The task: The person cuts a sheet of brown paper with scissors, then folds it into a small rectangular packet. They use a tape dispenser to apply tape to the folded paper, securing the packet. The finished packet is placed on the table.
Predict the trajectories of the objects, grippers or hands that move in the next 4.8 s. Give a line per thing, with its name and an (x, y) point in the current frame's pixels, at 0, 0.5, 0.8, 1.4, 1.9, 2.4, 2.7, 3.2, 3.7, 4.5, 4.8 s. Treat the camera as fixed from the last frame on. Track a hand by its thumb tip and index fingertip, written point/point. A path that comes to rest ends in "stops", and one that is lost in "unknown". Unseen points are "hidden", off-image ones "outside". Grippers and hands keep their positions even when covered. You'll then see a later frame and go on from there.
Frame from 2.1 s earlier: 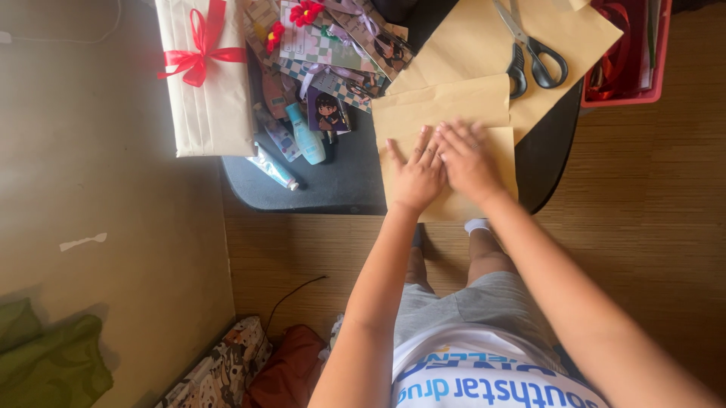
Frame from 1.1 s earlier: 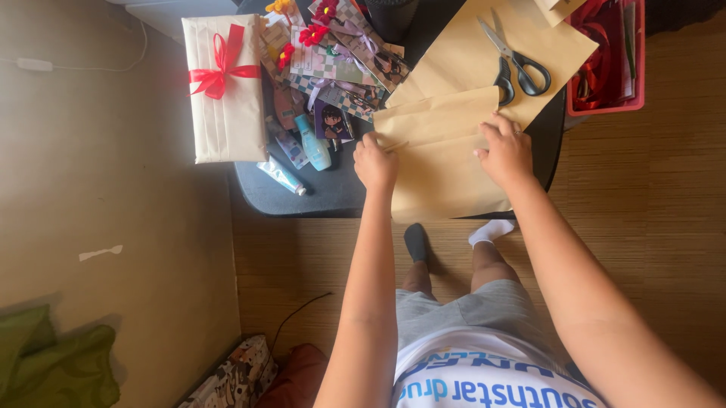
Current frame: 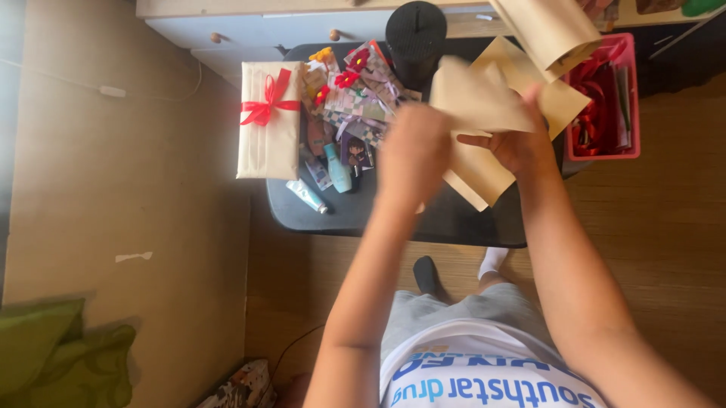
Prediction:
small folded brown paper sheet: (476, 113) (467, 148) (467, 151) (454, 155) (480, 130) (480, 130) (480, 130) (467, 130) (471, 146) stops
left hand: (439, 143)/(441, 131) (470, 186)/(477, 167) (467, 194)/(468, 156) (466, 193)/(457, 139) outside outside outside (475, 84)/(471, 77) (465, 163)/(459, 164) (470, 165)/(454, 162) (470, 166)/(455, 167)
right hand: (531, 89)/(491, 92) (499, 169)/(514, 151) (491, 172)/(493, 151) (479, 167)/(473, 150) outside outside outside (537, 23)/(535, 27) (486, 138)/(485, 137) (463, 150)/(451, 146) (464, 145)/(455, 141)

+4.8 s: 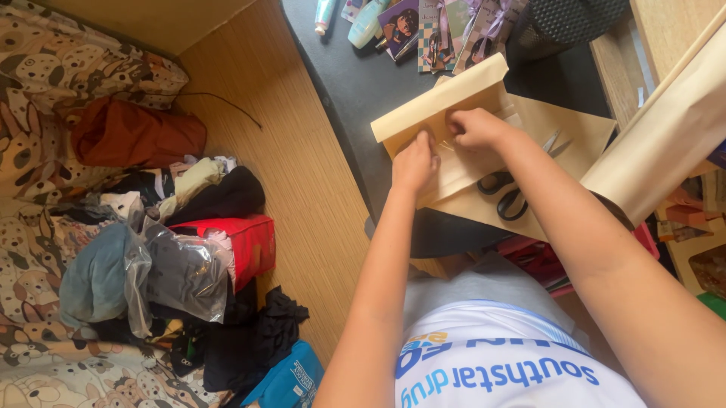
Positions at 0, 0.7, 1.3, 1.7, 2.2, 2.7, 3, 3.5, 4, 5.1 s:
small folded brown paper sheet: (449, 136) (449, 138) (449, 134) (451, 136) (468, 130) (465, 124) (467, 119) (446, 129) stops
left hand: (435, 157)/(428, 142) (439, 158)/(430, 141) (437, 157)/(441, 138) (436, 174)/(437, 163) (444, 159)/(456, 134) (429, 174)/(452, 144) (431, 166)/(451, 140) (428, 136)/(441, 139) (412, 147)/(449, 118) (439, 158)/(437, 154)
right hand: (453, 142)/(454, 131) (450, 143)/(453, 132) (458, 138)/(453, 131) (465, 134)/(475, 122) (451, 159)/(457, 129) (441, 165)/(456, 129) (449, 162)/(461, 128) (429, 163)/(442, 147) (414, 158)/(436, 144) (438, 176)/(452, 175)

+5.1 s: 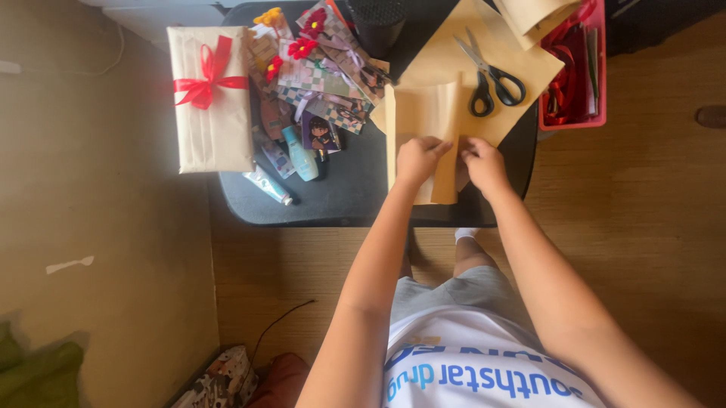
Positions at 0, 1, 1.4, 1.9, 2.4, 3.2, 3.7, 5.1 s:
small folded brown paper sheet: (425, 136) (411, 141) (409, 139) (409, 137) (409, 139) (409, 133) (411, 134) (407, 126)
left hand: (449, 145)/(441, 145) (448, 188)/(448, 140) (448, 188)/(445, 141) (443, 186)/(441, 127) (439, 158)/(444, 88) (443, 122)/(418, 67) (446, 118)/(429, 79) (449, 132)/(433, 88)
right hand: (459, 150)/(461, 137) (441, 192)/(448, 139) (448, 210)/(451, 138) (446, 154)/(452, 139) (447, 141)/(454, 130) (441, 133)/(456, 131) (451, 138)/(451, 138) (458, 185)/(477, 160)

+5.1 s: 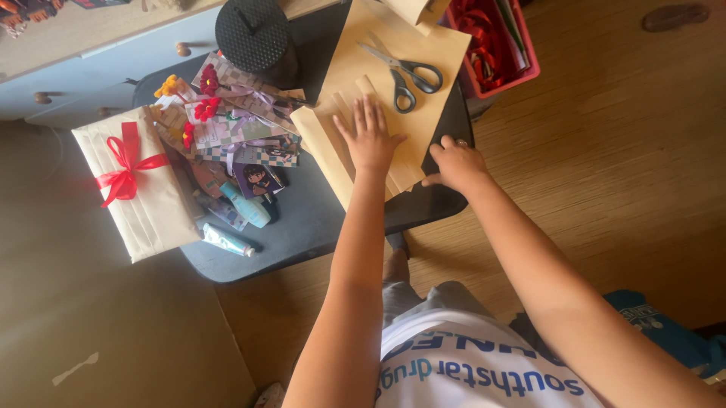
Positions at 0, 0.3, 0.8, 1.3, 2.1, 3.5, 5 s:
small folded brown paper sheet: (358, 145) (363, 149) (354, 147) (354, 147) (354, 147) (357, 172) (364, 161)
left hand: (406, 137)/(377, 100) (405, 103)/(396, 93) outside outside outside (362, 162)/(342, 154) (401, 169)/(385, 117)
right hand: (428, 185)/(440, 156) (436, 111)/(438, 111) outside outside outside (402, 164)/(398, 130) (398, 130)/(397, 118)

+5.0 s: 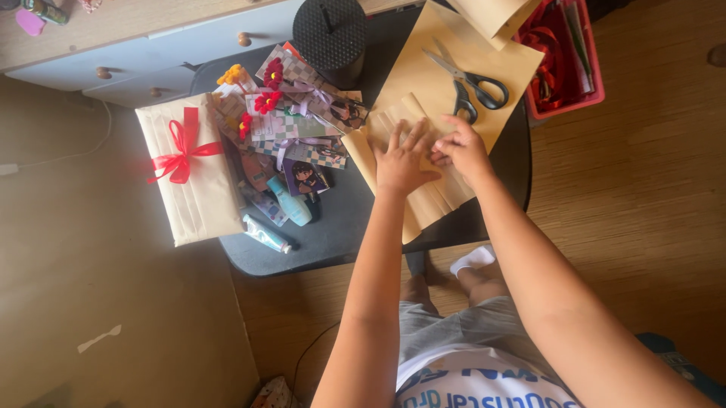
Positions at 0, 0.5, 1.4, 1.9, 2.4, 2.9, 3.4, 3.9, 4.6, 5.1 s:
small folded brown paper sheet: (408, 170) (404, 166) (399, 173) (417, 187) (423, 189) (405, 190) stops
left hand: (439, 181)/(430, 128) (423, 151)/(421, 115) (430, 176)/(414, 123) (390, 191)/(392, 172) (393, 191)/(393, 171) (408, 187)/(400, 196) (416, 178)/(394, 180) (405, 185)/(389, 179) (398, 191)/(387, 191) (387, 199)/(373, 184)
right hand: (440, 141)/(440, 130) (435, 141)/(449, 137) (455, 177)/(465, 156) (455, 188)/(464, 183) (430, 209)/(425, 180) (432, 197)/(438, 175) (423, 200)/(426, 178) (421, 211)/(416, 186) (415, 218)/(416, 189) (408, 229)/(425, 179)

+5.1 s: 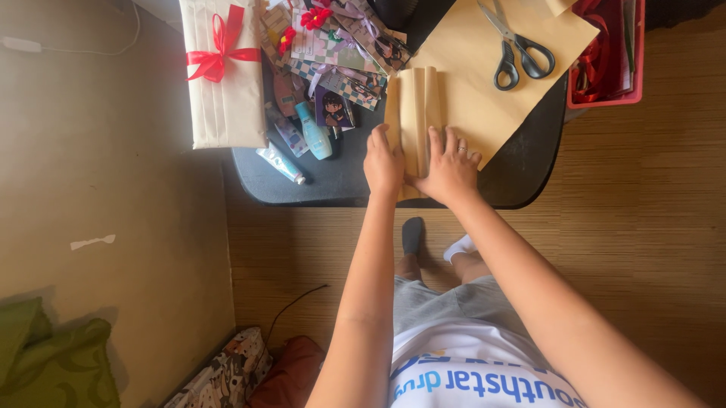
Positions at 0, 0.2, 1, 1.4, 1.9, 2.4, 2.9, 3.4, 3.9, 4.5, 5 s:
small folded brown paper sheet: (415, 131) (427, 133) (432, 127) (433, 128) (432, 127) (435, 124) (428, 129) (431, 128) (447, 123) (445, 119) (453, 126)
left hand: (396, 147)/(385, 129) (397, 146)/(388, 134) (423, 174)/(408, 124) (420, 190)/(408, 124) (417, 167)/(398, 102) (408, 144)/(408, 111) (423, 189)/(401, 140) (411, 158)/(409, 140) (453, 155)/(442, 134) (449, 164)/(438, 117) (455, 149)/(439, 111)
right hand: (411, 180)/(438, 132) (447, 150)/(473, 114) (439, 164)/(427, 152) (421, 167)/(427, 149) (415, 166)/(414, 134) (415, 165)/(414, 133) (432, 165)/(440, 128) (465, 156)/(483, 131) (467, 156)/(474, 147) (468, 144)/(476, 126) (468, 153)/(482, 145)

